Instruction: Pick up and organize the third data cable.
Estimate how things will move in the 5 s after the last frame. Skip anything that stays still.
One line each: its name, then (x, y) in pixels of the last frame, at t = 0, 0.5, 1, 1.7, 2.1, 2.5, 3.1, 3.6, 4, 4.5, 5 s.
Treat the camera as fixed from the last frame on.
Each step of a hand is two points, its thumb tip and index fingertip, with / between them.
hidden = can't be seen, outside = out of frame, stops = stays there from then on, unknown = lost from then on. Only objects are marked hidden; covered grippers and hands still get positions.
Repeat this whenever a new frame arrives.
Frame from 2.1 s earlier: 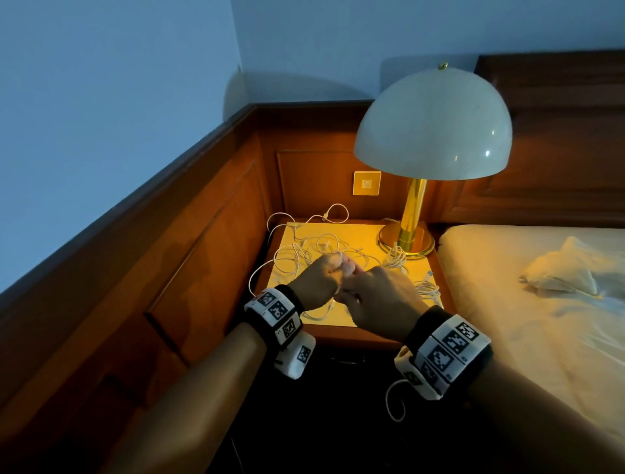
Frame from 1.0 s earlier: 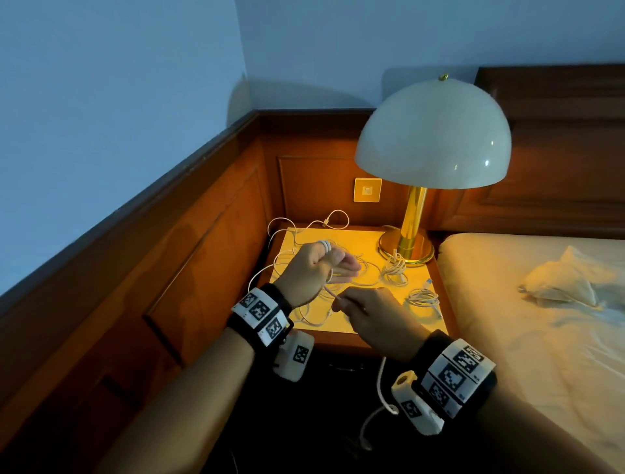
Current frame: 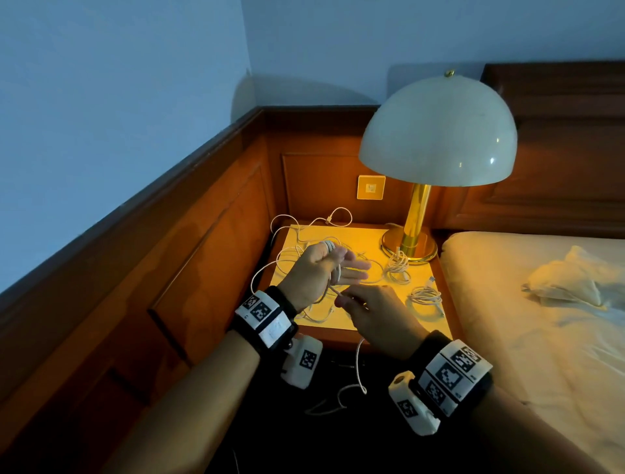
white data cable: (334, 266) (345, 276) (338, 254) (353, 272) (350, 255) (353, 268) (353, 263) (346, 279) (337, 272) (346, 271) (350, 268)
left hand: (343, 250)/(353, 263) (357, 253)/(367, 287) (351, 254)/(354, 270) (352, 238)/(373, 247) (358, 264)/(353, 280) (355, 241)/(366, 263) (360, 261)/(354, 286) (349, 248)/(358, 265) (331, 239)/(316, 266) (319, 236)/(336, 265) (334, 236)/(344, 256)
right hand: (338, 298)/(341, 311) (362, 255)/(361, 262) (349, 293)/(347, 306) (359, 282)/(355, 302) (355, 280)/(357, 295) (374, 255)/(367, 265) (355, 283)/(354, 294) (368, 276)/(356, 287) (352, 282)/(348, 302) (357, 264)/(366, 294) (359, 264)/(362, 290)

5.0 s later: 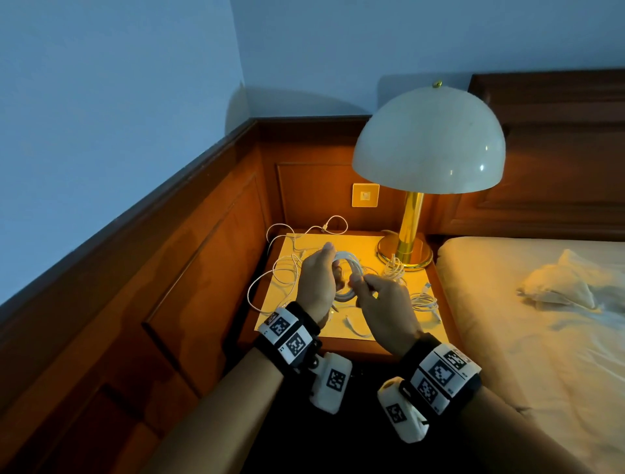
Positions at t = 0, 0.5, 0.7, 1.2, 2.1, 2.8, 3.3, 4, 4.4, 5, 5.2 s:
white data cable: (345, 277) (358, 267) (358, 265) (347, 260) (351, 264) (350, 268) (354, 268) (352, 264) (350, 264) (352, 273) (355, 276)
left hand: (328, 245)/(338, 265) (341, 236)/(360, 264) (336, 247)/(355, 264) (326, 237)/(333, 255) (331, 245)/(337, 264) (329, 244)/(336, 265) (337, 241)/(332, 258) (338, 235)/(342, 260) (342, 231)/(341, 256) (345, 240)/(343, 259) (350, 241)/(342, 261)
right hand: (353, 273)/(357, 298) (367, 256)/(365, 272) (367, 256)/(362, 271) (375, 265)/(365, 268) (364, 251)/(352, 265) (360, 257)/(355, 263) (378, 239)/(373, 232) (349, 254)/(347, 267) (355, 262)/(361, 272) (370, 262)/(356, 250) (362, 255)/(356, 268)

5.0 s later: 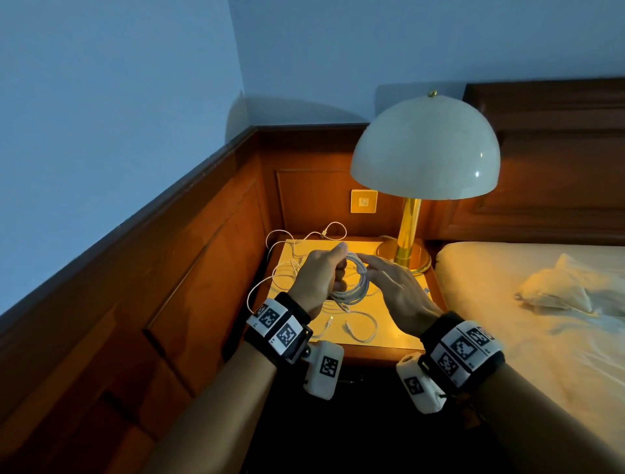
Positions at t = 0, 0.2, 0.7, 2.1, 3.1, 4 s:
white data cable: (351, 279) (353, 282) (353, 293) (348, 273) (371, 256) (344, 260)
left hand: (343, 246)/(342, 265) (348, 246)/(341, 266) (350, 252)/(349, 275) (354, 260)/(343, 261) (324, 271)/(329, 275) (347, 269)/(350, 276)
right hand: (368, 267)/(355, 256) (360, 260)/(355, 273) (358, 266)/(358, 272) (363, 254)/(363, 275) (384, 237)/(384, 254) (350, 255)/(351, 263)

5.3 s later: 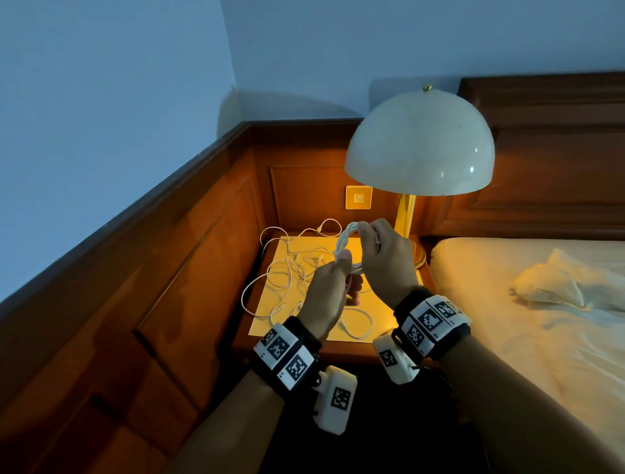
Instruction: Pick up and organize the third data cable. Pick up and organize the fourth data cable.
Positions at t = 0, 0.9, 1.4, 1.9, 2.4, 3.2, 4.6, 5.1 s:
white data cable: (352, 247) (352, 246) (351, 242) (344, 242) (348, 250) (352, 259) (372, 310) (383, 292)
left hand: (346, 249)/(360, 278) (337, 245)/(343, 257) (339, 241)/(346, 251) (331, 243)/(339, 251) (334, 246)/(342, 260) (341, 252)/(347, 264) (363, 320)/(372, 331) (322, 319)/(328, 317)
right hand: (365, 223)/(366, 245) (380, 252)/(368, 254) (377, 246)/(374, 237) (363, 247)/(356, 242) (356, 247)/(361, 266) (379, 276)/(369, 289) (379, 301)/(377, 308) (392, 303)/(386, 305)

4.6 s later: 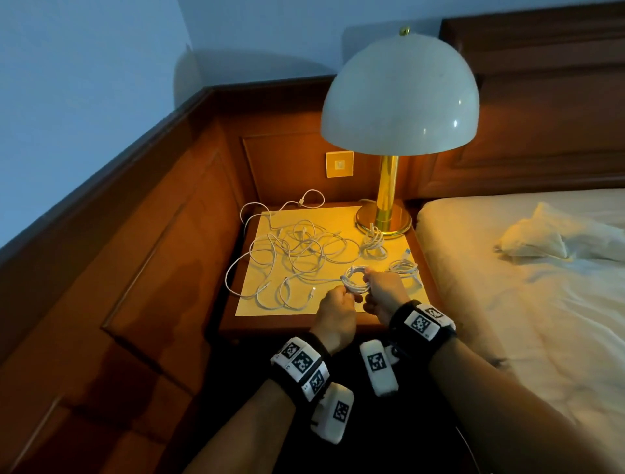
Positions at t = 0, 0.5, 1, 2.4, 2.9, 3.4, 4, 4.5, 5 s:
white data cable: (357, 281) (369, 260) (360, 261) stops
white data cable: (293, 279) (293, 279) (285, 283) (257, 208) (246, 215) (235, 223) (249, 242) (204, 212) (252, 208)
left hand: (349, 292)/(359, 301) (309, 293)/(315, 290) (287, 308)/(285, 291) (274, 184)/(279, 196) unknown
right hand: (365, 271)/(363, 278) (379, 270)/(373, 273) (365, 265)/(363, 267) (273, 239)/(275, 231) (289, 270)/(284, 236) (273, 217)/(268, 221) (270, 212)/(264, 205) (288, 223)/(288, 232) (276, 216)/(267, 212)

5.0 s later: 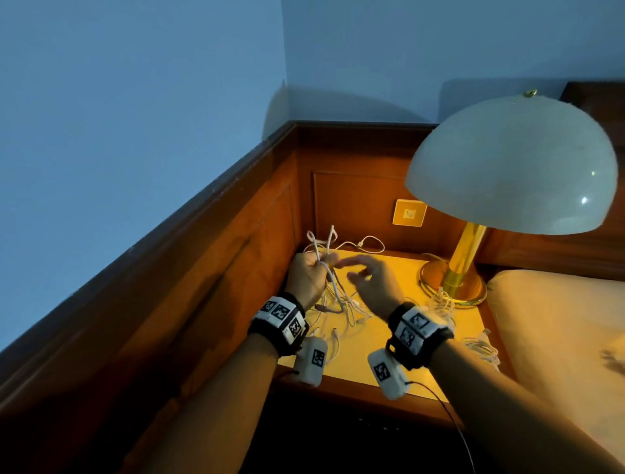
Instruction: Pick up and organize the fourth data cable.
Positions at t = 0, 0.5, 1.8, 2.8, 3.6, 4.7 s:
white data cable: (323, 256) (301, 286) (441, 439) (396, 367) (417, 377) (404, 365)
left hand: (333, 257)/(337, 270) (302, 271)/(309, 291) (405, 385)/(409, 416) (426, 315)/(434, 333) (440, 343)/(488, 370) (420, 338)/(454, 354)
right hand: (348, 270)/(339, 263) (360, 284)/(362, 291) (432, 372)/(421, 377) (395, 379)/(391, 390) (424, 340)/(418, 360) (413, 371)/(399, 389)

